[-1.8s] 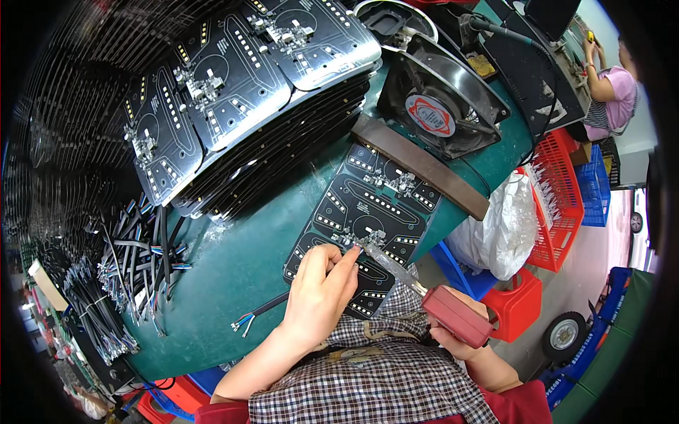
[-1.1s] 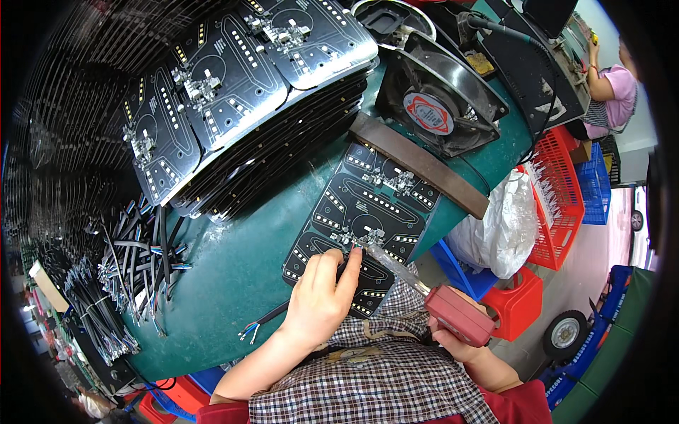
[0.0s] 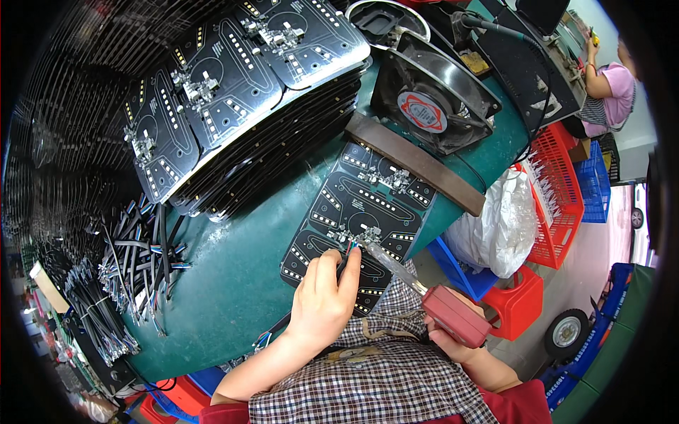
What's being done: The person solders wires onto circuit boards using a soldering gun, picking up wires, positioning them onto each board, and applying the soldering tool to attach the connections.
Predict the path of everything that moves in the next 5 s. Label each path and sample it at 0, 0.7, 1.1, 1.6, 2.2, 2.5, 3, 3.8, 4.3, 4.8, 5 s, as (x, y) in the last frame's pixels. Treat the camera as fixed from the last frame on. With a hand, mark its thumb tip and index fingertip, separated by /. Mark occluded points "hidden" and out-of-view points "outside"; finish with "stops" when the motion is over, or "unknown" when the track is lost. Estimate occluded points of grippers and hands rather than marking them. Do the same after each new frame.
red soldering gun: (445, 308) (445, 313) (451, 312) (481, 288) (476, 281) (478, 274) (473, 254) (469, 259) stops
short black cable with colored leads: (286, 319) (288, 321) (287, 321) (316, 294) (316, 294) hidden hidden hidden hidden hidden hidden
short black cable with colored leads: hidden hidden hidden (173, 232) (255, 279) (364, 210) (367, 206) stops
left hand: (343, 280)/(354, 250) (342, 280)/(358, 250) (344, 277)/(355, 247) (246, 253)/(242, 244) (278, 257)/(276, 226) (357, 234)/(371, 197) (368, 225)/(377, 198) (368, 226)/(378, 198) (365, 229)/(377, 196) (367, 228)/(378, 197) (371, 224)/(379, 197)
right hand: (420, 338)/(432, 298) (419, 340)/(434, 301) (420, 342)/(431, 307) (465, 316)/(466, 289) (454, 313)/(453, 281) (456, 306)/(457, 269) (457, 287)/(454, 249) (448, 293)/(450, 261) (446, 292)/(457, 245) (456, 290)/(458, 247) (450, 294)/(453, 254)

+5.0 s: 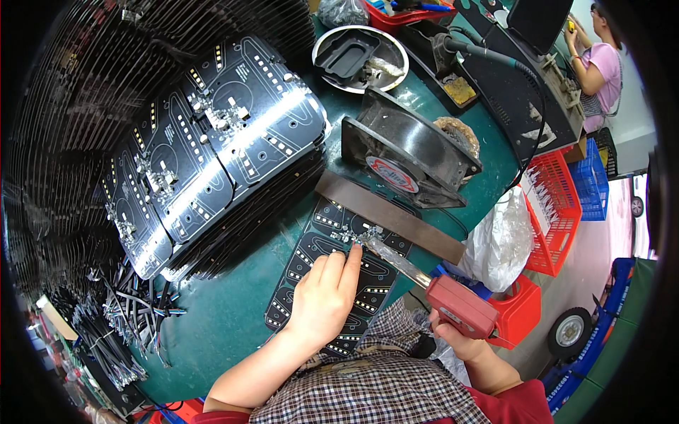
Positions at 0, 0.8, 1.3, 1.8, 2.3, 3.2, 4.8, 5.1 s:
red soldering gun: (450, 299) (450, 306) (447, 304) (450, 308) (441, 309) (468, 244) (477, 230) (468, 224)
short black cable with colored leads: (347, 255) (349, 255) (349, 257) (350, 257) (352, 254) (331, 266) hidden hidden
left hand: (349, 272)/(355, 248) (342, 281)/(357, 247) (344, 282)/(358, 248) (344, 278)/(359, 247) (348, 279)/(359, 246) (330, 325)/(355, 295) (212, 401)/(203, 386) (227, 223)/(173, 158)
right hand: (429, 333)/(435, 292) (428, 335)/(440, 292) (425, 334)/(435, 293) (426, 337)/(438, 294) (419, 334)/(430, 298) (431, 247)/(495, 238) (449, 234)/(504, 228) (439, 235)/(490, 217)

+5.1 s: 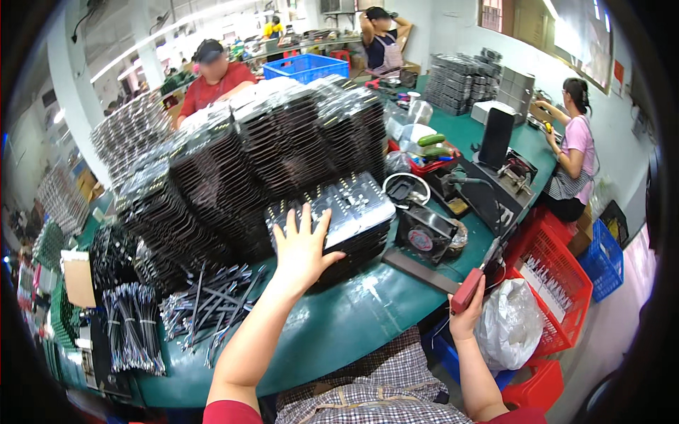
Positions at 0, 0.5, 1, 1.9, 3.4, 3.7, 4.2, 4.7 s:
red soldering gun: (470, 285) (468, 288) (475, 285) (477, 282) (456, 370) (454, 368) (448, 377) (441, 378)
black LED circuit board panel: (331, 212) (353, 334) (376, 307) (390, 301) (389, 307) stops
short black cable with colored leads: (263, 294) (263, 294) (263, 294) (263, 294) (183, 333) (247, 349) (355, 355) (306, 382)
left hand: (337, 255)/(326, 211) (327, 358)/(339, 343) (387, 351)/(378, 319) (405, 351)/(400, 317) (162, 313)/(156, 303) (215, 311)/(214, 299) (354, 365)/(360, 351) (354, 365)/(363, 348)
right hand: (452, 298)/(484, 276) (450, 298)/(484, 277) (446, 300)/(491, 272) (456, 294)/(489, 274) (444, 392)/(435, 376) (443, 394)/(438, 372) (439, 400)/(435, 373) (426, 401)/(429, 374)

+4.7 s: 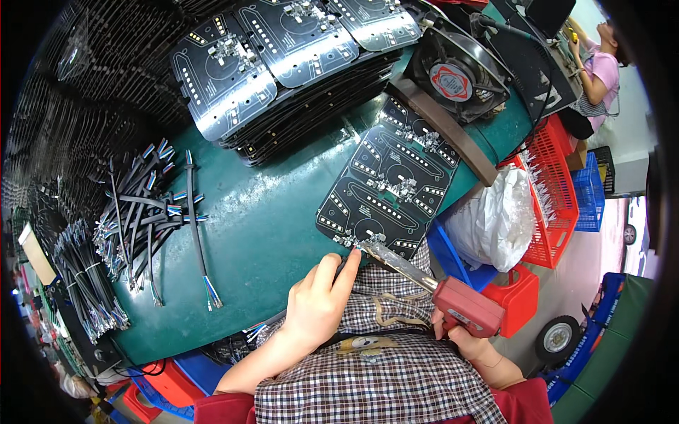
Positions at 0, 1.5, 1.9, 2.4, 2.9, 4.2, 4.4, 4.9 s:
red soldering gun: (457, 300) (453, 299) (450, 305) (455, 305) (443, 310) (443, 313) (448, 313) (488, 275)
short black cable with colored leads: (278, 317) (282, 317) (284, 319) (348, 267) (348, 265) (352, 265) (352, 264) (327, 301)
left hand: (342, 277)/(353, 254) (343, 280)/(354, 253) (344, 283)/(355, 250) (347, 283)/(359, 257) (353, 274)/(358, 257) (349, 281)/(362, 257) (348, 280)/(360, 254) (267, 218)/(255, 200)
right hand: (439, 335)/(439, 288) (435, 330)/(438, 289) (428, 335)/(437, 296) (438, 333)/(438, 293) (421, 334)/(437, 294) (420, 335)/(438, 295) (425, 338)/(437, 297) (472, 307)/(463, 272)

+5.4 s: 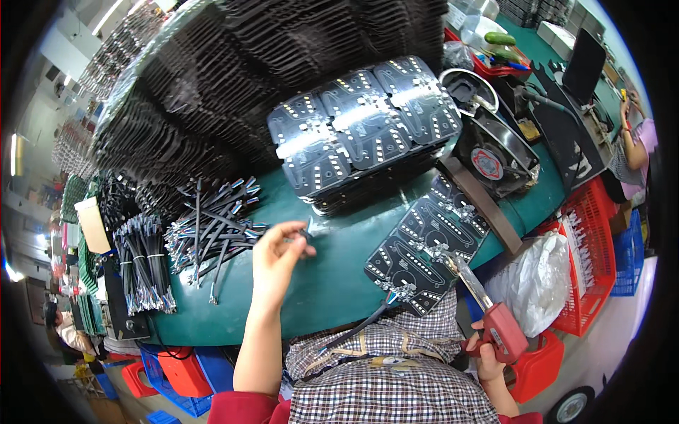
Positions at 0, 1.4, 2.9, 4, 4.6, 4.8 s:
red soldering gun: (500, 322) (488, 314) (490, 314) (486, 321) (478, 323) (488, 324)
short black cable with colored leads: (297, 235) (343, 306) (340, 318) stops
left hand: (300, 241)/(299, 222) (398, 289)/(416, 258) stops
right hand: (480, 349)/(487, 314) (469, 342)/(477, 307) (476, 337)/(480, 300) (466, 344)/(476, 310) stops

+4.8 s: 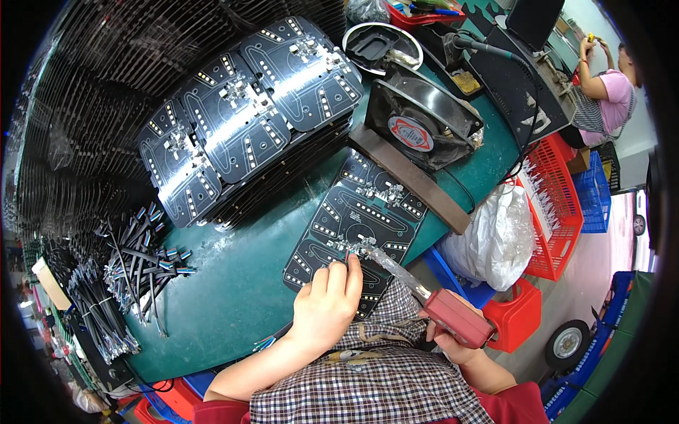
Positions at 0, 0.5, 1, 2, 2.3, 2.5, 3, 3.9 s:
red soldering gun: (448, 311) (439, 310) (442, 312) (475, 280) (477, 278) (473, 282) (471, 283) (465, 263)
short black cable with colored leads: (284, 330) (284, 327) (286, 328) (332, 291) (327, 292) (327, 292) (327, 292) hidden
short black cable with colored leads: hidden hidden hidden (120, 274) (120, 274) (117, 236) (262, 283) (299, 270)
left hand: (341, 287)/(351, 255) (341, 290)/(355, 257) (345, 289)/(355, 257) (349, 279)/(349, 248) (136, 249)/(123, 242) (126, 238)/(113, 234) (295, 257)/(312, 236) (356, 241)/(369, 208)
right hand: (420, 336)/(434, 298) (418, 338)/(433, 297) (421, 341)/(428, 301) (465, 309)/(461, 284) (468, 303)/(465, 280) (465, 309)/(462, 285) (456, 314)/(455, 278) (452, 292)/(446, 257)

